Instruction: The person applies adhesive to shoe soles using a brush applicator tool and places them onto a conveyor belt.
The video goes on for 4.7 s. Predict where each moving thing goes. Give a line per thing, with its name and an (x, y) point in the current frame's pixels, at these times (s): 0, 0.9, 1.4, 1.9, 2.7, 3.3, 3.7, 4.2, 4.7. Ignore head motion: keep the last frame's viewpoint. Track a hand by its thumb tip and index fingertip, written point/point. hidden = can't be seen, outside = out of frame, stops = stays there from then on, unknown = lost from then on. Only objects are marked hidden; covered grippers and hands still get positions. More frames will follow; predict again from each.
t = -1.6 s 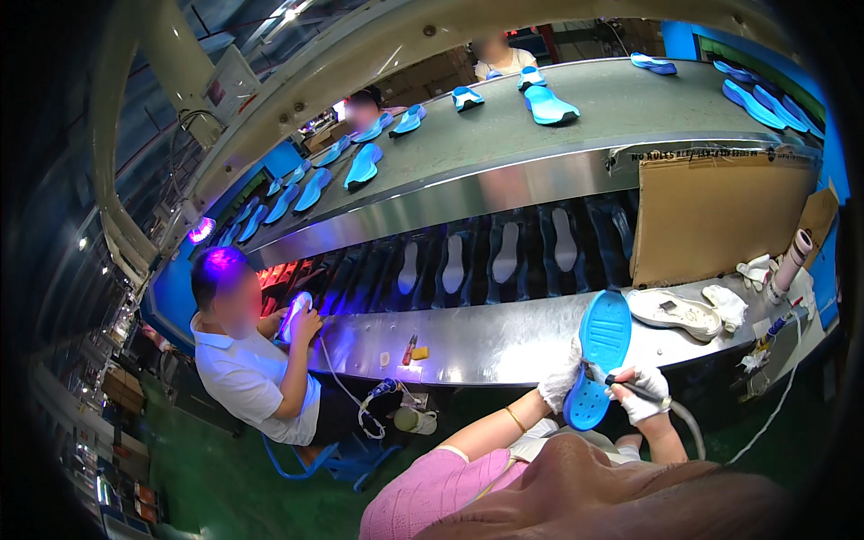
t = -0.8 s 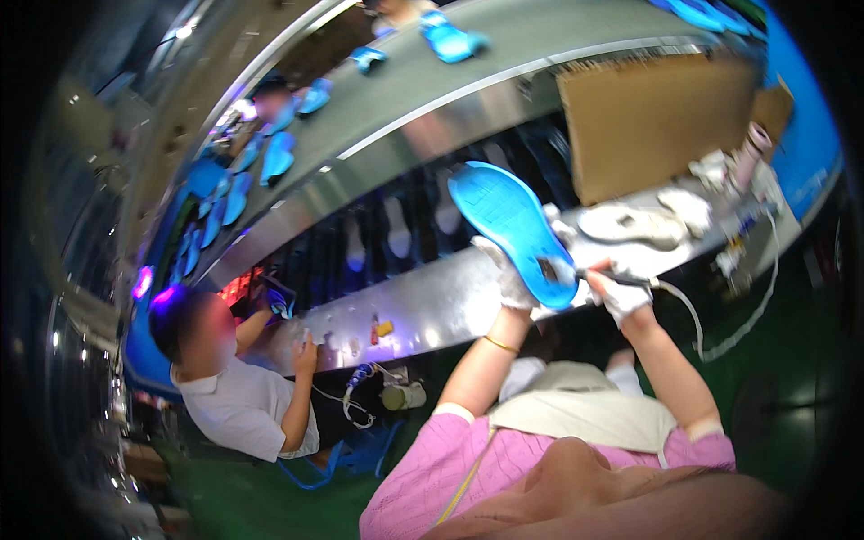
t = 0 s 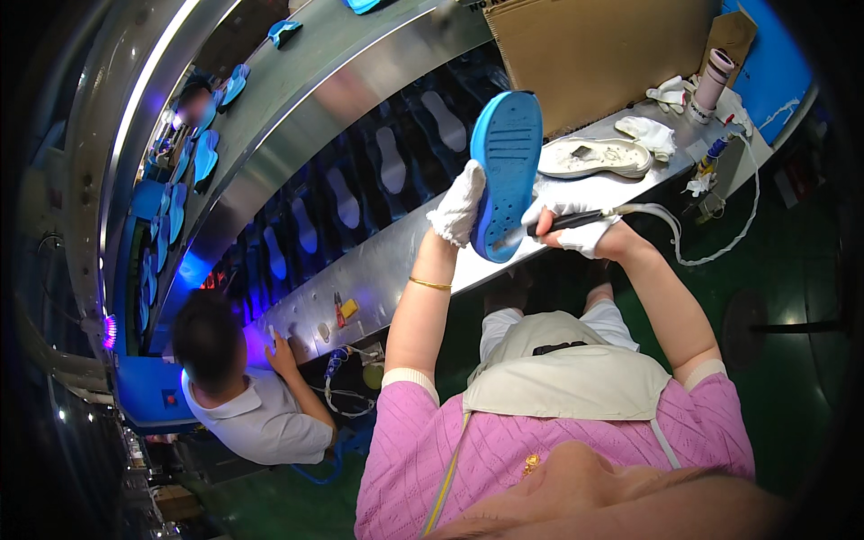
black brush applicator with hose: (564, 223) (565, 203) (575, 186) (558, 205) (549, 242) (563, 239) (572, 230) (554, 253) (548, 252)
blue shoe sole: (504, 175) (481, 176) (501, 225) (523, 230) (498, 213) (499, 180) (487, 169) (479, 168) (509, 169)
left hand: (473, 159)/(513, 160) (464, 148)/(484, 150) (472, 211)/(513, 202) (486, 210)/(519, 200) (456, 193)/(504, 186) (451, 197)/(505, 176) (449, 195)/(488, 167) (431, 188)/(481, 162) (456, 163)/(516, 160)
right hand: (543, 251)/(540, 239) (556, 221)/(554, 214) (547, 190)/(555, 182) (544, 214)/(548, 204) (535, 253)/(534, 242) (541, 243)/(543, 235) (537, 242)/(535, 234) (531, 265)/(528, 256) (537, 266)/(534, 258)

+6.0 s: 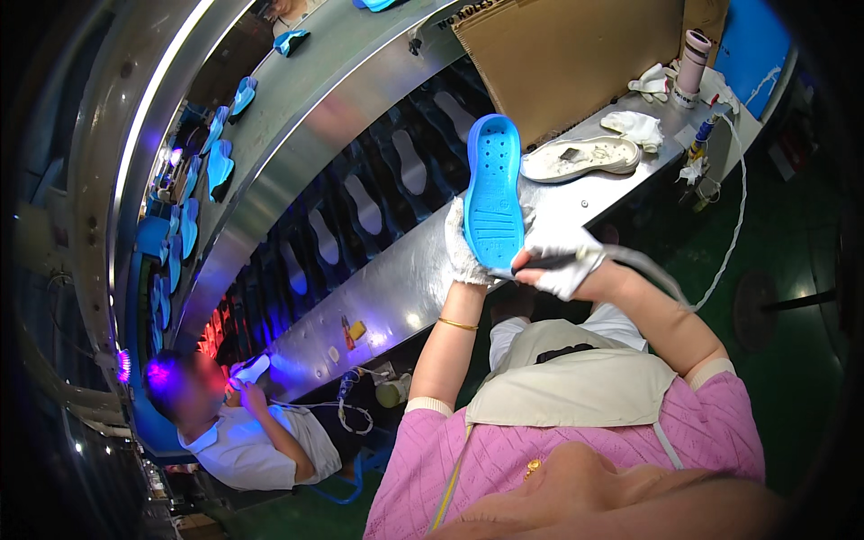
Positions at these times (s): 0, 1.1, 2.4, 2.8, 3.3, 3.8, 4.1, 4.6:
black brush applicator with hose: (547, 263) (554, 228) (590, 217) (585, 237) (579, 266) (571, 262) (547, 258) (571, 229)
blue shoe sole: (493, 193) (506, 209) (305, 31) (321, 28) stops
blue shoe sole: (220, 167) (220, 167) (220, 167) (220, 153) (238, 194) (496, 308) stops
left hand: (456, 199)/(499, 189) (465, 214)/(508, 202) (331, 55)/(322, 54) (238, 172)/(231, 163) (158, 266)/(183, 237) (440, 257)/(503, 238) (452, 256)/(501, 242) (444, 261)/(511, 242)
right hand: (524, 267)/(526, 258) (541, 230)/(539, 216) (570, 227)/(571, 218) (567, 235)/(563, 227) (562, 268)/(557, 246) (552, 272)/(553, 264) (531, 265)/(530, 258) (558, 237)/(558, 225)

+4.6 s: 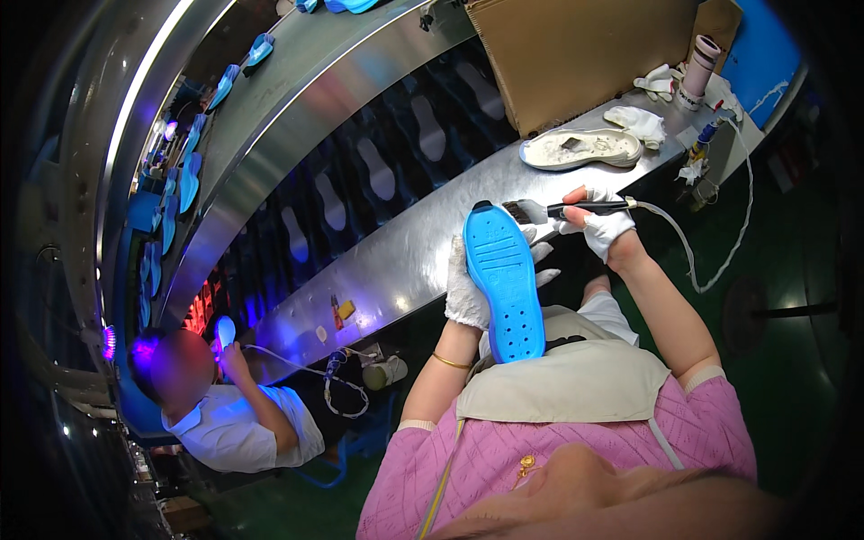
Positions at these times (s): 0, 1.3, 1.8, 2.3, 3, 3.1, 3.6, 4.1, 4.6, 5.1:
black brush applicator with hose: (578, 209) (563, 216) (549, 238) (540, 283) (565, 246) (543, 255) (554, 229) (555, 239) (560, 233) (562, 203)
blue shoe sole: (505, 283) (521, 262) (521, 259) (501, 255) (497, 223) (488, 212) (437, 191) (469, 171) (500, 185) (495, 186)
left hand: (450, 233)/(518, 218) (450, 239)/(499, 205) (449, 240)/(492, 210) (441, 226)/(497, 203) (456, 227)/(518, 202) (448, 215)/(513, 194) (397, 219)/(465, 161) (427, 198)/(493, 156) (492, 150)/(513, 166) (485, 152)/(503, 164)
right hand: (564, 216)/(565, 204) (540, 221)/(547, 210) (521, 242)/(524, 220) (517, 279)/(518, 267) (545, 254)/(549, 243) (537, 266)/(537, 253) (537, 233)/(535, 225) (538, 255)/(537, 242) (544, 259)/(537, 250) (550, 225)/(546, 217)

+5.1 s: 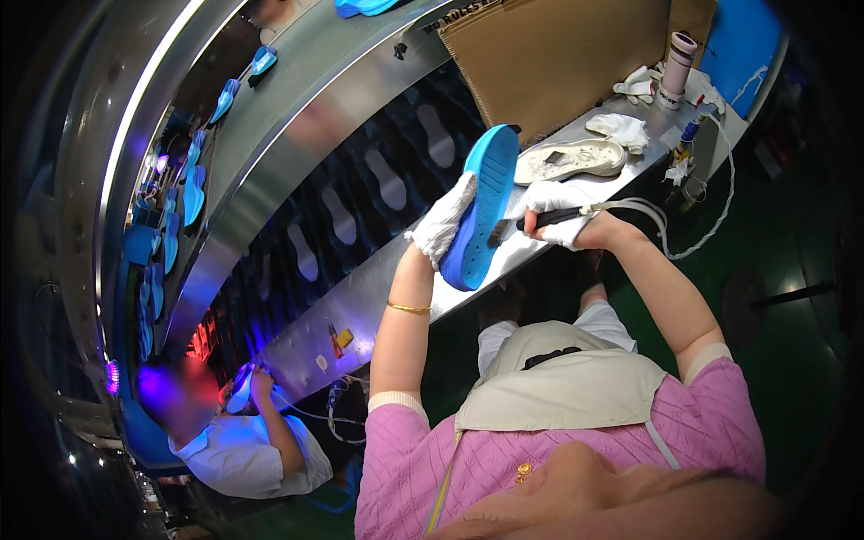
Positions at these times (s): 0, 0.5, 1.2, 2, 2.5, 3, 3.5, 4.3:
black brush applicator with hose: (547, 219) (553, 220) (529, 273) (553, 229) (550, 253) (543, 271) (552, 253) (548, 242)
blue shoe sole: (481, 208) (465, 241) (485, 238) (475, 219) (470, 203) (465, 197) (465, 188) (519, 218)
left hand: (468, 175)/(488, 184) (426, 224)/(469, 211) (440, 230)/(476, 211) (412, 232)/(465, 198) (423, 232)/(463, 199) (420, 216)/(463, 186) (419, 200)/(465, 177) (488, 196)/(504, 200)
right hand: (536, 241)/(532, 235) (532, 231)/(535, 219) (515, 277)/(512, 265) (527, 239)/(527, 232) (524, 265)/(526, 257) (522, 278)/(521, 272) (530, 266)/(530, 256) (538, 266)/(532, 257)

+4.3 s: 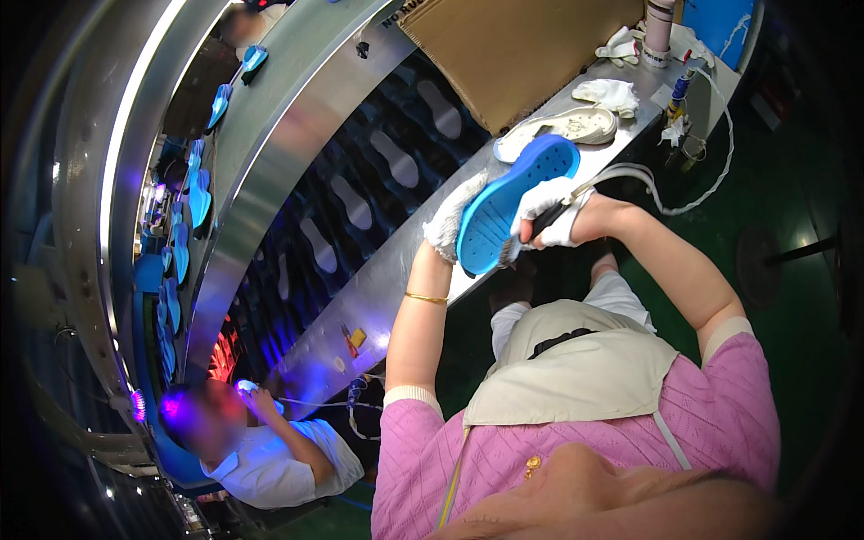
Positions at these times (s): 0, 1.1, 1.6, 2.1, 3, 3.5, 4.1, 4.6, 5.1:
black brush applicator with hose: (543, 221) (548, 200) (557, 205) (574, 185) (563, 194) (574, 204) (497, 222) (482, 250) (481, 259)
blue shoe sole: (510, 200) (494, 204) (448, 192) (286, 26) (290, 29) (290, 29) (290, 29) hidden hidden
blue shoe sole: (200, 197) (200, 197) (200, 197) (200, 197) (206, 231) (456, 304) (505, 258) (462, 270) (448, 300)
left hand: (478, 180)/(495, 182) (450, 192)/(507, 185) (410, 188)/(452, 170) (304, 56)/(288, 50) (146, 305)/(158, 276) (388, 267)/(450, 237) (436, 245)/(469, 212) (415, 261)/(450, 229) (407, 288)/(451, 261)
right hand: (535, 247)/(528, 238) (534, 206)/(532, 197) (536, 211)/(529, 204) (547, 197)/(546, 181) (540, 203)/(538, 190) (553, 212)/(558, 198) (474, 232)/(476, 217) (471, 264)/(473, 250) (473, 276)/(473, 268)

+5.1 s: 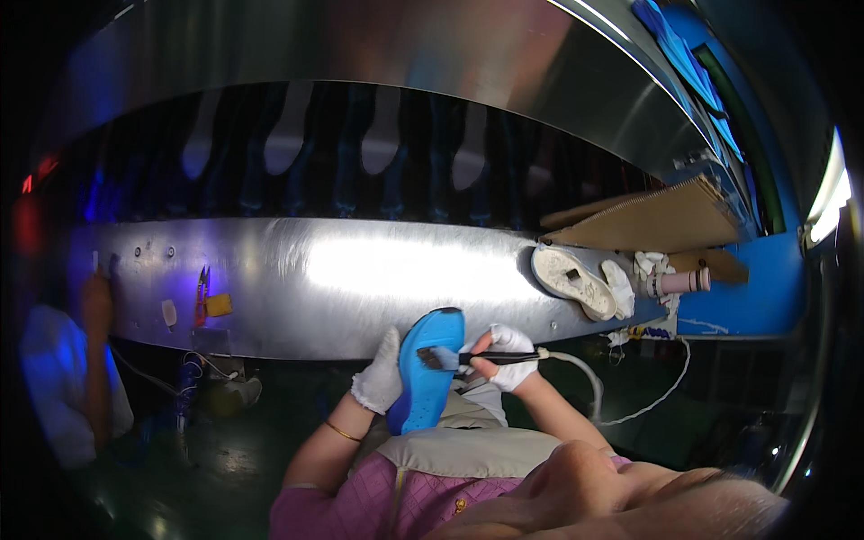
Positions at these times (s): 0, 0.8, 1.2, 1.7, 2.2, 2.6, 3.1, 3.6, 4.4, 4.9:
black brush applicator with hose: (493, 358) (570, 438) (572, 453) (582, 418) (561, 409) (549, 402) (601, 396) (592, 378) (553, 422) (596, 398)
blue shoe sole: (427, 371) (557, 404) (583, 411) (604, 401) (566, 350) (520, 348) (576, 354) (519, 378) (512, 366) (554, 364)
left hand: (386, 322)/(440, 320) (508, 383)/(560, 338) (500, 405)/(595, 335) (516, 407)/(604, 321) (588, 308)/(564, 296) (567, 304)/(532, 285) (526, 307)/(560, 266) (479, 367)/(509, 334) (471, 334)/(508, 317) (483, 342)/(535, 319)
right hand: (469, 365)/(474, 356) (558, 439)/(563, 434) (566, 453)/(566, 450) (561, 425)/(571, 420) (539, 419)/(543, 417) (528, 413)/(530, 411) (570, 411)/(581, 401) (575, 375)/(588, 367) (533, 426)/(544, 411) (580, 397)/(584, 389)

